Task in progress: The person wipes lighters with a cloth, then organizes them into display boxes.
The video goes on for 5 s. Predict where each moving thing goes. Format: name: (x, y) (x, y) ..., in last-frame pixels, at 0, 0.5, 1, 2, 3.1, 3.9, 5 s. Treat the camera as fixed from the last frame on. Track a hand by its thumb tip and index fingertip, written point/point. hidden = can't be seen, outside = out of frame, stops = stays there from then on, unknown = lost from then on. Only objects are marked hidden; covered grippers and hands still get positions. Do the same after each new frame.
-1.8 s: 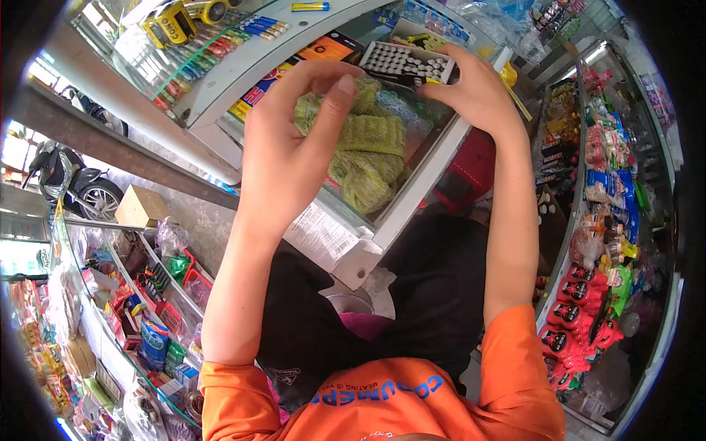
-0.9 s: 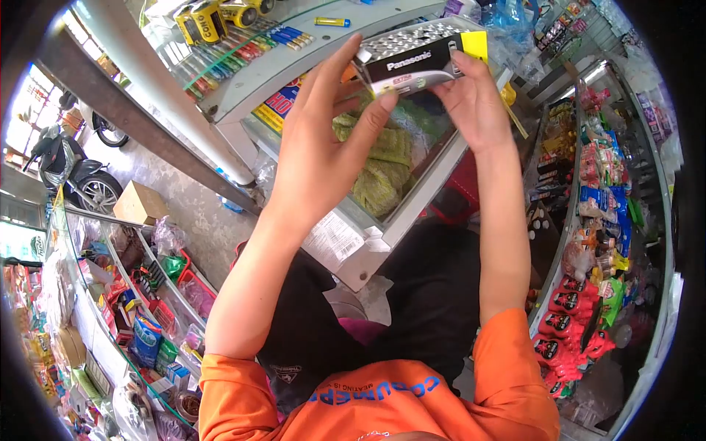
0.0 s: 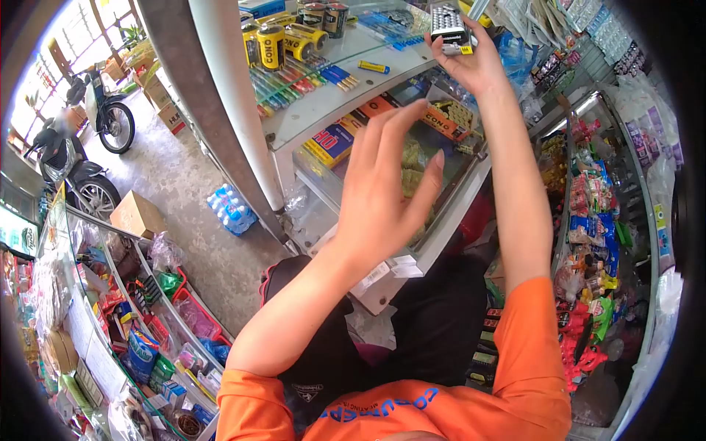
black Panasonic battery box: (450, 30) (434, 18) (422, 21) hidden (421, 12) (476, 36) (439, 153)
bunch of silver-black batteries: (446, 20) (430, 12) (415, 16) hidden hidden hidden hidden
left hand: (433, 163)/(419, 105) (410, 159)/(400, 113) (420, 167)/(416, 125) (435, 172)/(436, 140) (434, 172)/(434, 143) (431, 171)/(429, 142) (432, 198)/(426, 176)
right hand: (468, 20)/(441, 20) outside/(433, 10) (428, 0)/(428, 24) (388, 5)/(411, 7) outside (497, 32)/(480, 41) (472, 116)/(465, 105)

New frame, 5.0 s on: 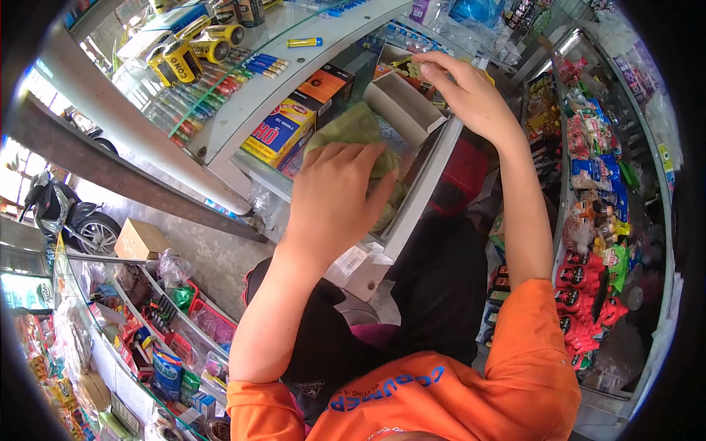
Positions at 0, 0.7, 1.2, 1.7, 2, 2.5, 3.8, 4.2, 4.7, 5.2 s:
orange CON O battery box: (404, 68) (404, 68) (404, 68) (404, 68) (404, 68) (404, 68) (406, 73) (404, 73) (398, 71) (424, 69)
bunch of small yellow batteries: (413, 69) (413, 69) (413, 69) (413, 69) (413, 69) (413, 69) (417, 69) (416, 67) (409, 68) (436, 53)
small dark battery pack: hidden (435, 107) (433, 100) (430, 93) (426, 64) (407, 10) hidden hidden hidden hidden
left hand: (391, 172)/(380, 148) (390, 171)/(379, 155) (389, 173)/(379, 155) (388, 174)/(377, 155) (388, 174)/(380, 154) (390, 170)/(380, 155) (389, 171)/(380, 154) (392, 169)/(384, 150) (391, 168)/(384, 148) (387, 134)/(336, 82)
right hand: (427, 68)/(419, 58) (427, 86)/(432, 78) (440, 106)/(441, 96) (444, 105)/(450, 89) (435, 70)/(441, 56) (412, 17)/(422, 6) (433, 95)/(429, 60) (426, 95)/(429, 56) (408, 97)/(421, 76) (438, 90)/(437, 43)

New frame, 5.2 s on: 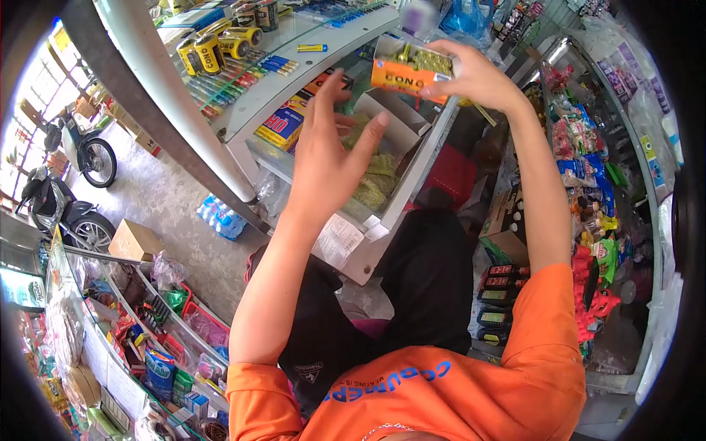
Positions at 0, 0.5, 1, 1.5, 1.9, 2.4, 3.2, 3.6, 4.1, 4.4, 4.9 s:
orange CON O battery box: (413, 71) (369, 100) (400, 32) outside outside outside outside outside (395, 58) (395, 74) (395, 74)
bunch of small yellow batteries: (424, 60) (383, 81) hidden hidden hidden hidden outside outside outside outside hidden
left hand: (383, 119)/(342, 78) (370, 99)/(329, 78) (385, 113)/(319, 67) (400, 141)/(371, 77) (406, 151)/(386, 86) (407, 155)/(397, 91) (407, 155)/(404, 107) (392, 136)/(388, 109) (362, 112)/(353, 96) (367, 111)/(361, 95) (372, 122)/(369, 106)
right hand: (425, 89)/(425, 51) (381, 136)/(410, 63) (429, 22)/(395, 17) outside outside outside outside outside (407, 26)/(408, 56) (420, 42)/(426, 53) (428, 62)/(428, 56)

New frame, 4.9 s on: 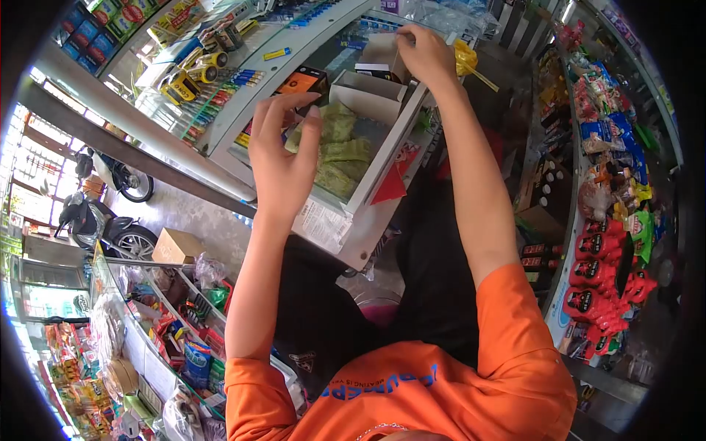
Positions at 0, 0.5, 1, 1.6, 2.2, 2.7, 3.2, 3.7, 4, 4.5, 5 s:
orange CON O battery box: (383, 58) (383, 58) (383, 58) (383, 58) (361, 46) (389, 60) (371, 45) (355, 59) stops
small red sticker: (385, 71) (385, 71) (385, 71) (385, 71) hidden hidden hidden hidden hidden (400, 40) (438, 30)
left hand: (314, 114)/(311, 100) (346, 119)/(346, 104) (345, 110)/(342, 96) (350, 116)/(347, 104) (348, 114)/(342, 102) (309, 98)/(306, 93) (313, 98)/(290, 65) (329, 106)/(306, 69) (331, 107)/(316, 73) (331, 109)/(322, 84) (328, 106)/(320, 83)
right hand: (398, 38)/(400, 31) (408, 31)/(419, 32) (422, 50)/(431, 45) (410, 25)/(422, 12) (381, 60)/(376, 47) (384, 55)/(385, 41) (355, 31)/(357, 28) (370, 34)/(364, 19) (403, 71)/(408, 61) (403, 41)/(404, 39) (437, 35)/(445, 35)

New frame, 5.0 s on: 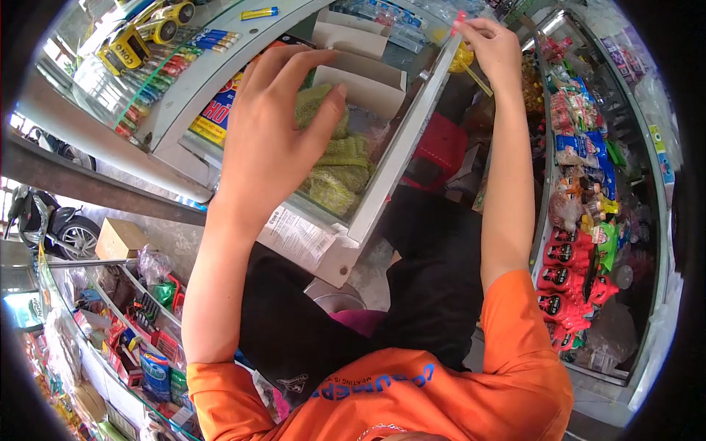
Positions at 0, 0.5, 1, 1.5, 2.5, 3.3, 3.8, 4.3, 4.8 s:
black Panasonic battery box: (362, 83) (362, 83) (362, 83) (362, 83) (362, 83) (366, 43) (359, 49) (339, 63) (289, 99)
orange CON O battery box: (351, 34) (351, 34) (351, 34) (351, 34) (368, 31) hidden hidden (382, 28) (382, 28)
small red sticker: (458, 23) (439, 89) (433, 96) (437, 101) hidden hidden hidden hidden hidden
left hand: (338, 91)/(330, 57) (348, 91)/(345, 60) (365, 95)/(359, 65) (366, 96)/(360, 67) (353, 112)/(341, 81) (324, 92)/(309, 58) (328, 96)/(313, 60) (322, 97)/(306, 65) (236, 126)/(236, 101)
right hand: (453, 28)/(458, 30) (438, 90)/(440, 87) (443, 115)/(435, 100) (451, 111)/(437, 95) (390, 44)/(389, 35) (374, 53)/(377, 38) (369, 75)/(379, 28) (345, 77)/(352, 46) outside

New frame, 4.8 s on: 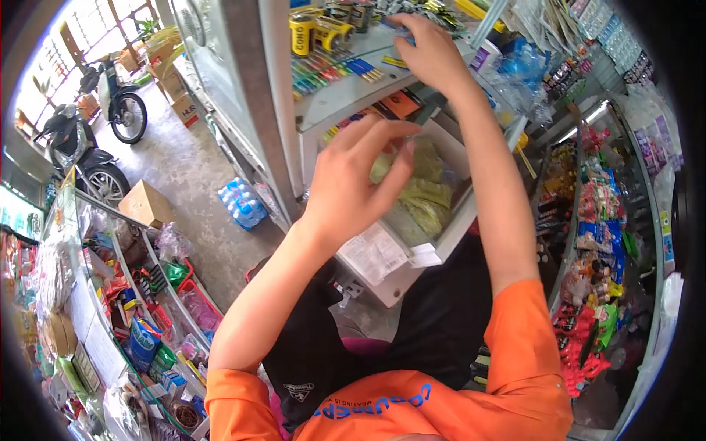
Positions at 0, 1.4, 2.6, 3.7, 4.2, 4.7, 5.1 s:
green cloth: (419, 185) (419, 185) (416, 178) (428, 160) (439, 161) stops
small silver-black battery pack: hidden (408, 31) (410, 86) (402, 93) (416, 92) (413, 95) (411, 96)
left hand: (402, 147)/(409, 130) (448, 143)/(451, 122) (410, 97)/(401, 81) (412, 98)/(400, 80) (406, 94)/(431, 108) (427, 94)/(430, 97) (421, 100)/(422, 87)
right hand: (396, 35)/(393, 17) (405, 23)/(405, 15) (430, 145)/(433, 131) (437, 118)/(439, 101) (445, 113)/(442, 95) (450, 116)/(457, 103) (448, 115)/(455, 104)

